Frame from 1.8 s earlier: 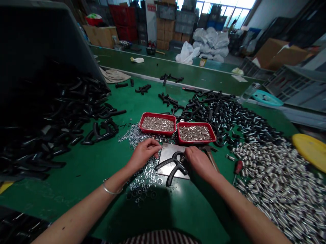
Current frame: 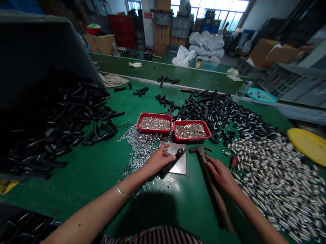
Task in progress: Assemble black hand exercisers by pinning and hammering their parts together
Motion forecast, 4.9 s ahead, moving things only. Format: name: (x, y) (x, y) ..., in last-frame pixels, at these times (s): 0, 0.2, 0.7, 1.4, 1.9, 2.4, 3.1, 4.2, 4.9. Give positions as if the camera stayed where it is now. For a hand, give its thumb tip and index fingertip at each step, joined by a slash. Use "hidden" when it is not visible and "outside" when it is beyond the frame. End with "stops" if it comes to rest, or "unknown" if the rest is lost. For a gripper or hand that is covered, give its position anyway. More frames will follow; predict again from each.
red-handled screwdriver: (234, 163) (236, 161) (228, 156) (226, 152) stops
left hand: (173, 157)/(170, 143) (164, 150)/(164, 144) (172, 161)/(170, 151) (146, 120)/(147, 121) (148, 119)/(149, 119) (165, 149)/(166, 150) (173, 154)/(173, 154) (171, 153)/(169, 153) (173, 155)/(171, 155)
right hand: (210, 163)/(208, 156) (232, 161)/(236, 165) (227, 162)/(232, 165) (166, 126)/(168, 128) (160, 123)/(161, 124) (161, 123)/(161, 123) (179, 142)/(180, 143) (174, 154)/(173, 156) (183, 176)/(183, 171)

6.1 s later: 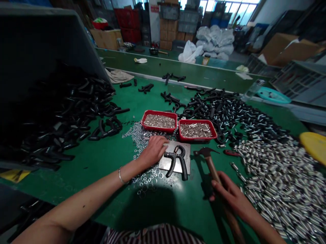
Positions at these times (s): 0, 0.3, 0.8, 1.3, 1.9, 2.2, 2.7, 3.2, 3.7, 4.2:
black hand exerciser: (177, 161) (177, 161) (177, 161) (178, 159) (179, 159) (178, 162) (176, 162) (177, 162) (155, 162) (84, 158)
wooden-handled claw hammer: (213, 170) (200, 163) (196, 161) (202, 165) (205, 165) (206, 166) (207, 150) (195, 154) (199, 169) (206, 180)
left hand: (168, 145)/(169, 143) (155, 120)/(155, 121) (162, 120)/(162, 119) (176, 142)/(176, 144) (179, 144)/(177, 145) (182, 148)/(178, 148) (171, 158)/(173, 155) (171, 157)/(170, 156) (150, 157)/(151, 154) (117, 143)/(123, 140)
right hand: (213, 180)/(209, 178) (202, 174)/(199, 167) (199, 171)/(199, 175) (202, 171)/(199, 171) (203, 171)/(199, 171) (203, 171)/(200, 175) (207, 160)/(202, 152) (196, 160)/(196, 163) (204, 179)/(203, 174) (213, 171)/(210, 167)

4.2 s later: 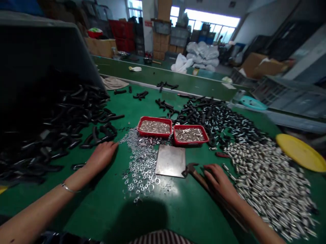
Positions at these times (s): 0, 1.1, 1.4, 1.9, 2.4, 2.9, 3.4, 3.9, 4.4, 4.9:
black hand exerciser: (81, 165) (92, 168) stops
metal coil spring: hidden (181, 164) (179, 162) (183, 154) (190, 157) (187, 161) (185, 160) (182, 157) (177, 161) (145, 146)
black slotted exerciser handle: hidden (113, 128) (113, 128) (113, 128) (118, 130) (175, 164) (175, 167) (170, 162) (172, 172) (141, 158)
left hand: (115, 150)/(120, 147) (180, 163)/(179, 161) (178, 162)/(180, 160) (135, 148)/(146, 141) (120, 135)/(122, 129) (175, 167)/(177, 160) (176, 173)/(177, 164) (173, 166)/(173, 157) (177, 180)/(179, 169) (147, 150)/(147, 152)
right hand: (208, 173)/(205, 169) (184, 158)/(185, 162) (183, 159)/(181, 162) (180, 155)/(179, 152) (188, 157)/(188, 157) (183, 161)/(183, 163) (181, 162)/(182, 165) (178, 158)/(178, 159) (174, 161)/(174, 164) (165, 142)/(164, 141)

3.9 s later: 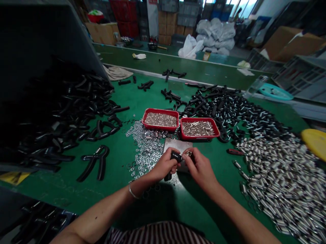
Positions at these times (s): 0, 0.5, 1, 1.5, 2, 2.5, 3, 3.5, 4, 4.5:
metal coil spring: (188, 154) (183, 157) (148, 141) (161, 140) (170, 144) (177, 145) (171, 140) (173, 142) (173, 144) (178, 148)
black slotted exerciser handle: (175, 158) (177, 169) (145, 154) (168, 152) (174, 161) (179, 164) (177, 159) (178, 162) (175, 165) (180, 161)
adjusting screw with black knob: hidden hidden hidden hidden hidden hidden (233, 137) (208, 152) (187, 157) (184, 158)
left hand: (178, 162)/(178, 153) (182, 178)/(185, 165) (151, 145)/(151, 147) (166, 140)/(169, 143) (176, 146)/(175, 146) (182, 145)/(183, 149) (181, 141)/(178, 144) (181, 143)/(179, 147) (181, 146)/(181, 150) (182, 151)/(179, 153)
right hand: (184, 155)/(184, 156) (179, 158)/(179, 160) (169, 136)/(168, 135) (172, 144)/(173, 144) (179, 156)/(179, 153) (192, 161)/(188, 151) (230, 145)/(231, 145) (218, 152)/(213, 146) (191, 163)/(187, 158) (188, 153)/(182, 169)

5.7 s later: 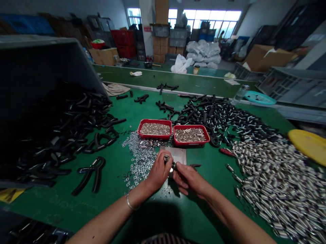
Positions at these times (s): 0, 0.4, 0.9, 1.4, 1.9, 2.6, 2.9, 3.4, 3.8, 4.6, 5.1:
wooden-handled claw hammer: hidden hidden (206, 187) (202, 173) (202, 174) (206, 171) (203, 164) (199, 168) (192, 164) (209, 166) (209, 166)
metal coil spring: (166, 158) (172, 157) (180, 158) (180, 158) (180, 158) (179, 156) (177, 153) hidden hidden (179, 158) (180, 168)
black slotted exerciser handle: (172, 171) (174, 178) (170, 160) (170, 160) (173, 161) (174, 165) (175, 161) (175, 162) (174, 162) (164, 165) (167, 171)
left hand: (171, 157)/(172, 158) (174, 159)/(175, 159) (183, 138)/(183, 140) (182, 134)/(184, 135) (176, 152)/(178, 152) (177, 160)/(177, 161) (176, 153)/(175, 154) (177, 156)/(176, 156) (177, 168)/(173, 147) (166, 169)/(164, 154) (171, 178)/(171, 159)
right hand: (177, 163)/(173, 177) (177, 167)/(177, 171) (211, 195)/(207, 186) (201, 176)/(202, 174) (199, 176)/(197, 178) (201, 175)/(200, 175) (202, 171)/(202, 176) (198, 172)/(198, 177) (193, 169)/(194, 175) (181, 158)/(178, 158) (180, 164)/(180, 165)

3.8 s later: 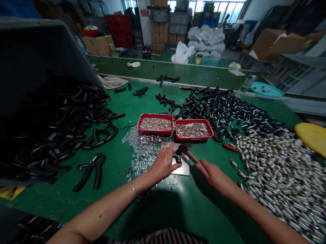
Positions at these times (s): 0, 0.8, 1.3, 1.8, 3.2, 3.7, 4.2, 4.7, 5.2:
wooden-handled claw hammer: (195, 160) (212, 163) stops
metal coil spring: hidden (182, 155) (184, 165) (179, 156) (191, 152) (183, 154) (186, 152) (181, 153) (185, 151)
black slotted exerciser handle: (177, 159) (166, 161) (170, 168) (168, 161) (180, 172) (176, 162) (179, 170) (177, 175) (183, 175)
black hooked exerciser handle: hidden hidden hidden hidden hidden hidden (171, 139) (163, 167) (172, 167)
left hand: (180, 164)/(176, 143) (169, 167)/(166, 150) (174, 176)/(173, 155) (173, 169)/(172, 153) (162, 134)/(165, 132) unknown
right hand: (197, 166)/(198, 171) (184, 155)/(181, 155) (183, 161)/(183, 162) (182, 152)/(180, 151) (188, 156)/(183, 152) (183, 156)/(177, 153) (188, 154)/(182, 154) (181, 156)/(178, 158) (184, 155)/(184, 159)

